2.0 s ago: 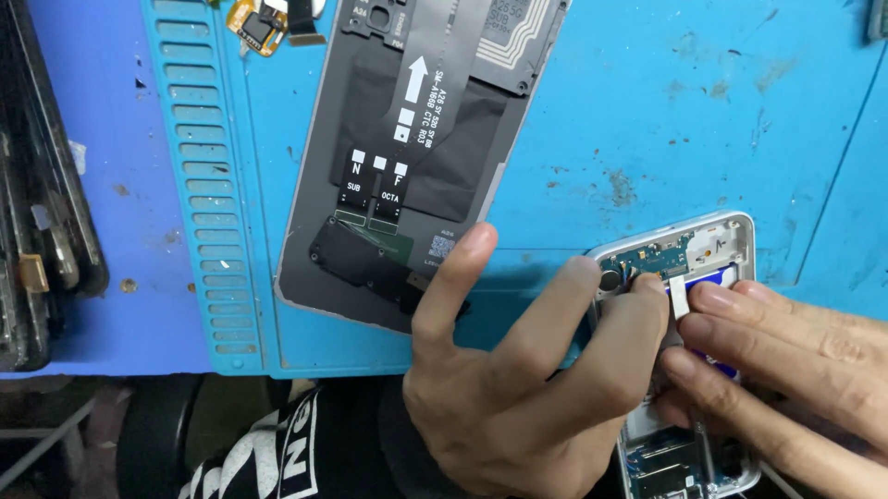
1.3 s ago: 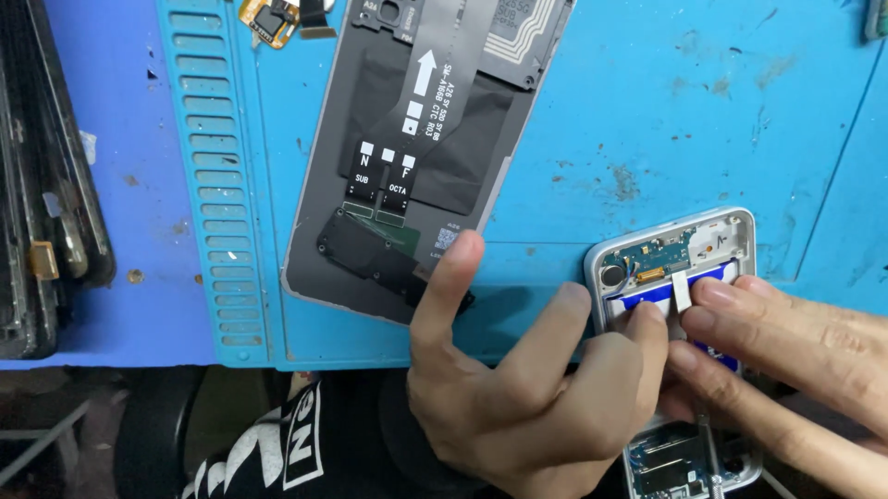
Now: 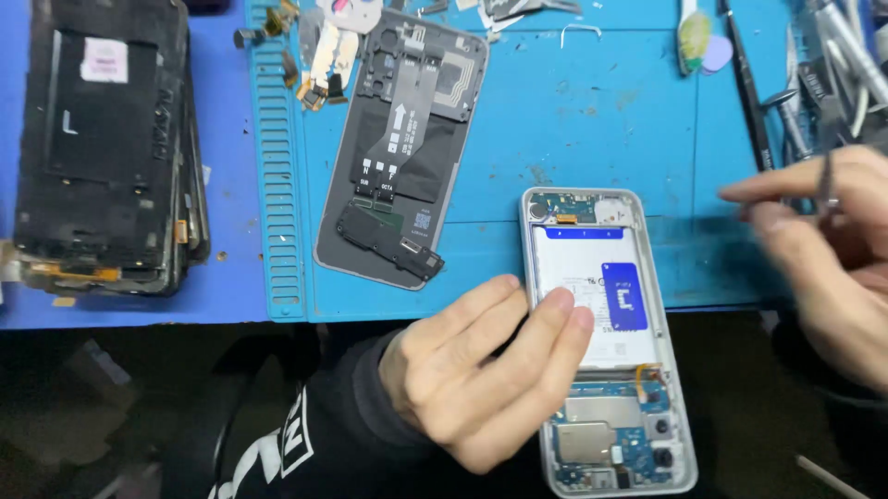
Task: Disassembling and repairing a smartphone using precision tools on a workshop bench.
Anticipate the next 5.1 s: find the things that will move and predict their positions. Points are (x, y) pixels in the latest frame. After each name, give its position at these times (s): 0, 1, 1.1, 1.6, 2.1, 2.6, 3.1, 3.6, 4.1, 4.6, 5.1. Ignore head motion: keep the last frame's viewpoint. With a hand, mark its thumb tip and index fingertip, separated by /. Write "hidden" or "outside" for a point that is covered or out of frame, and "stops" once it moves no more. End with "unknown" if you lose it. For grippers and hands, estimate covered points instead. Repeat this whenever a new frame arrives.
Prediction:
opened smartphone with exposed battery: (608, 341) (602, 276) (585, 278) (591, 238) (588, 245) (598, 243) (592, 248) (593, 246) (586, 251) stops
metal pry spatula: (827, 194) (723, 288) (708, 304) (744, 318) (780, 333) (776, 336) (770, 338) (767, 340) (768, 351) (760, 347) (756, 348)
small green charging port board: (576, 208) (721, 303) (701, 313) (701, 273) (708, 273) (710, 274) (703, 277) (704, 270) (700, 278) (691, 280) (691, 277)
left hand: (546, 347)/(575, 309) (612, 341)/(671, 286) (637, 331)/(677, 285) (622, 292)/(653, 270) (618, 282)/(651, 273) (625, 289)/(652, 276) (629, 294)/(645, 282) (628, 292)/(644, 280) (622, 303)/(643, 289) (624, 310)/(637, 295) (623, 310)/(638, 293)
right hand: (743, 209)/(717, 186) (717, 326)/(690, 301) (705, 334)/(681, 309) unknown

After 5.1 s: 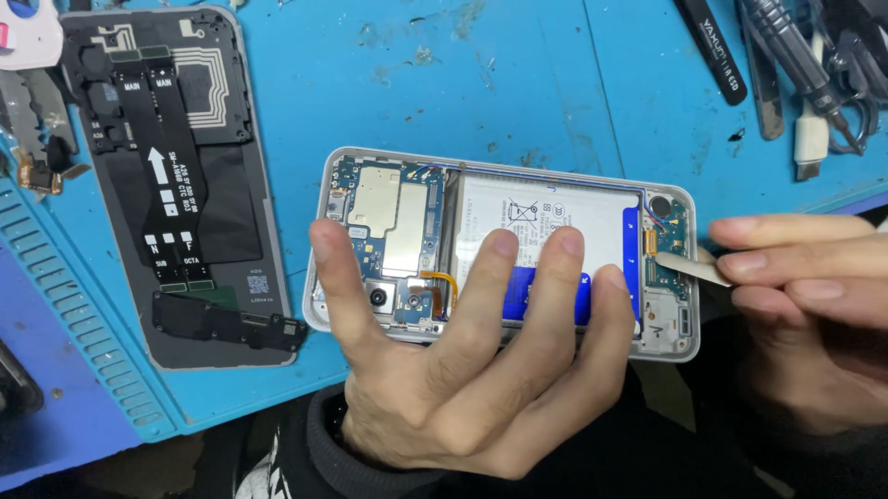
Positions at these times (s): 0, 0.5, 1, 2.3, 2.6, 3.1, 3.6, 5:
opened smartphone with exposed battery: (504, 254) (497, 257) (498, 260) (492, 258) (498, 262) (502, 266) (500, 266) (521, 273)
metal pry spatula: (805, 302) (795, 307) (791, 325) (765, 361) (771, 367) (767, 371) (768, 380) (804, 398)
small green charging port board: (670, 255) (662, 255) (662, 258) (651, 253) (655, 256) (658, 259) (656, 259) (676, 279)
left hand: (577, 325)/(596, 294) (583, 326)/(588, 301) (563, 332)/(581, 302) (579, 327)/(585, 299) (571, 326)/(586, 298) (564, 337)/(587, 303) (565, 330)/(585, 304) (580, 340)/(605, 308)
right hand: (752, 288)/(790, 278) (770, 307)/(804, 292) (772, 311)/(769, 285) (745, 329)/(742, 294) (740, 341)/(732, 321) (715, 337)/(737, 320) (684, 322)/(729, 318) (673, 349)/(739, 320)

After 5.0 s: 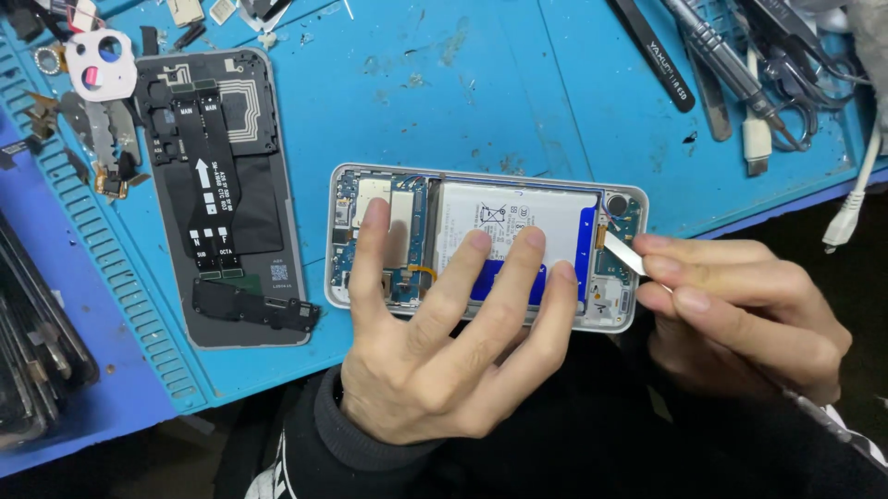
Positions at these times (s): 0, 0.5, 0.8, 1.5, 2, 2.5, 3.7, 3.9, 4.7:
opened smartphone with exposed battery: (487, 247) (480, 251) (477, 254) (488, 250) (477, 253) (450, 316) (421, 310) (424, 303) (411, 263)
metal pry spatula: (742, 353) (752, 347) (777, 312) (776, 311) (774, 349) (570, 367) (670, 153) (626, 144) (642, 181)
small green charging port board: (620, 247) (617, 242) (609, 241) (614, 246) hidden hidden (376, 187) (384, 185) (388, 162)
left hand: (540, 306)/(560, 275) (555, 291)/(606, 249) (563, 302)/(606, 251) (528, 302)/(566, 247) (461, 337)/(384, 158) (464, 427)/(273, 313) (418, 321)/(421, 275) (421, 303)/(416, 259) (405, 285)/(407, 230)
right hand: (635, 320)/(682, 285) (629, 320)/(684, 303) (739, 271)/(720, 253) (740, 279)/(737, 260) (761, 343)/(725, 293) (534, 364)/(513, 345) (581, 152)/(580, 120) (570, 148)/(585, 118) (608, 170)/(611, 163)

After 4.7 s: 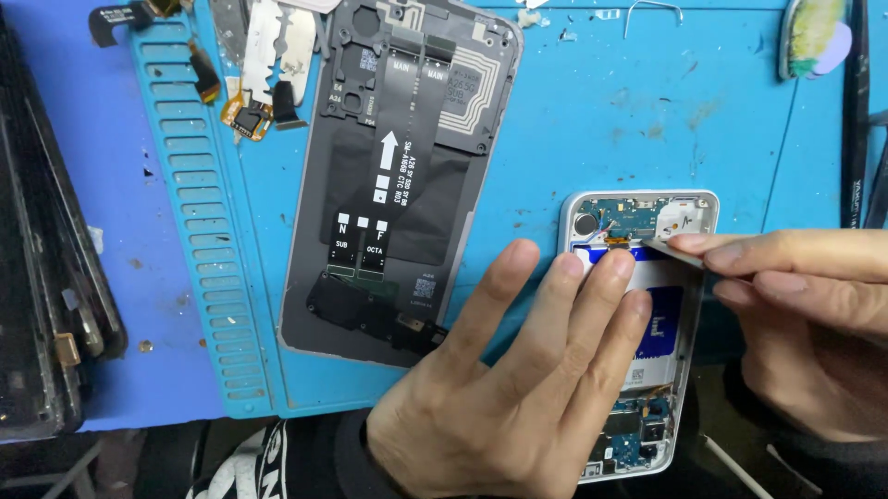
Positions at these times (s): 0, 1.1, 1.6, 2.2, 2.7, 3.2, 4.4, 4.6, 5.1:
opened smartphone with exposed battery: (627, 333) (625, 346) (626, 348) (623, 349) (628, 353) (629, 353) (633, 359) stops
metal pry spatula: (791, 298) (704, 397) (703, 399) (698, 400) (700, 404) (698, 404) (704, 405) stops
small green charging port board: (633, 216) (628, 229) (627, 230) (626, 231) (630, 233) (630, 235) (635, 236) stops
left hand: (611, 352)/(628, 294) (605, 369)/(612, 301) (607, 367)/(613, 299) (608, 367)/(610, 301) (609, 365)/(610, 307) (608, 364)/(610, 307) (611, 372)/(618, 308) stops
right hand: (744, 271)/(771, 272) (684, 323)/(667, 326) (679, 319)/(659, 329) (671, 318)/(659, 323) (672, 309)/(679, 276) (673, 317)/(660, 314) (676, 312)/(682, 281) (679, 325)/(665, 324) (681, 316)/(679, 291)

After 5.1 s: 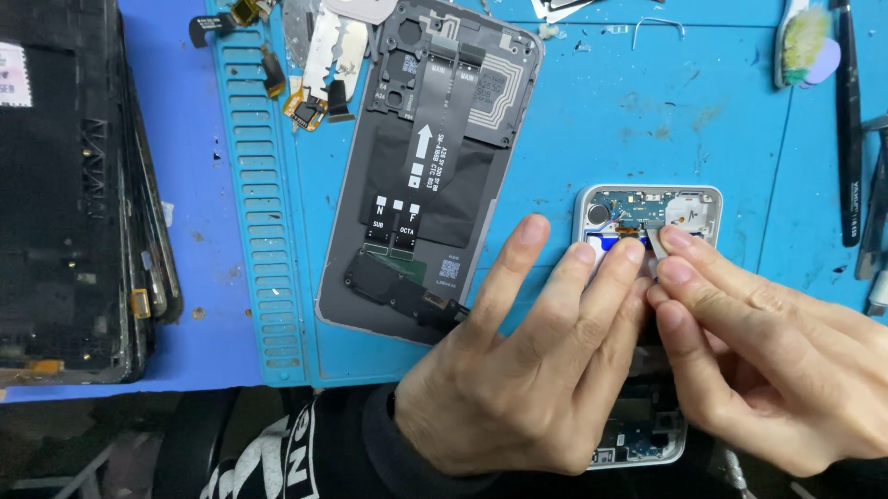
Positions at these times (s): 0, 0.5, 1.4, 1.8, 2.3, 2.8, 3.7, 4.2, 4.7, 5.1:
opened smartphone with exposed battery: (638, 323) (640, 324) (681, 329) (657, 315) (654, 314) (639, 309) (658, 320) (635, 325) (633, 331) (624, 335)
metal pry spatula: (703, 374) (706, 375) (705, 383) (705, 380) (706, 386) (693, 378) (722, 402) (773, 274) (718, 321) (737, 298)
small green charging port board: (644, 208) (646, 209) (703, 209) hidden hidden hidden (694, 208) (674, 212) (665, 226) (656, 210)
left hand: (611, 335)/(623, 276) (621, 336)/(629, 277) (648, 179)/(642, 167) (615, 199)/(592, 196) (646, 230)/(614, 213) (618, 276)/(587, 262) (608, 233)/(583, 222) (587, 210)/(561, 199) (579, 244)/(562, 210) (561, 423)/(634, 362)
right hand: (679, 292)/(678, 266) (677, 290)/(684, 261) (696, 283)/(687, 286) (694, 282)/(690, 285) (687, 284)/(686, 284) (678, 297)/(696, 285) (712, 302)/(719, 295) (735, 240)/(713, 190) (684, 257)/(690, 214) (705, 235)/(711, 203)

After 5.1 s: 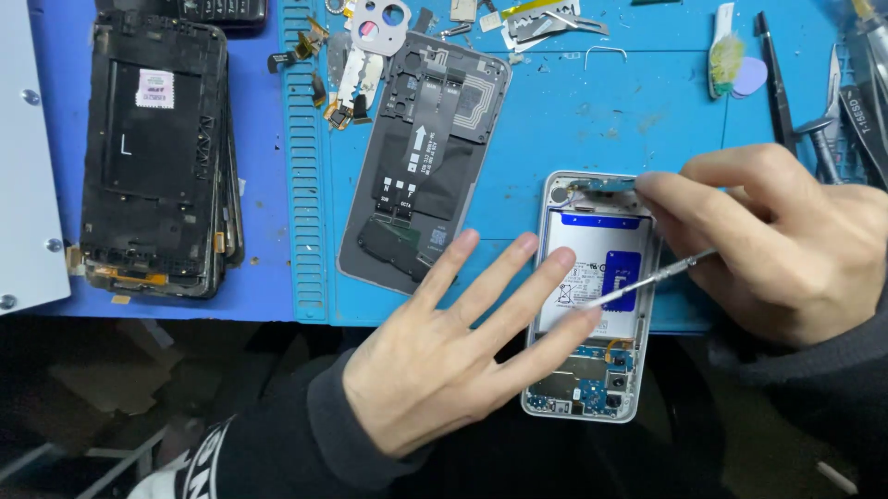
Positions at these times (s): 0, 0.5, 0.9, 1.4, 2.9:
opened smartphone with exposed battery: (592, 295) (573, 299) (569, 300) (582, 335) (590, 335)
metal pry spatula: (691, 262) (802, 149) (770, 143) (610, 181) (833, 277)
small green charging port board: (604, 184) (642, 179) (618, 185) (538, 132) (436, 100)
left hand: (535, 366)/(590, 306) (546, 344)/(581, 301) (539, 338)/(572, 295) (542, 361)/(572, 324) (605, 438)/(660, 469)
right hand: (662, 211)/(656, 181) (694, 178)/(679, 183) (669, 181)/(656, 193) (556, 175)/(547, 130) (796, 253)/(792, 212)

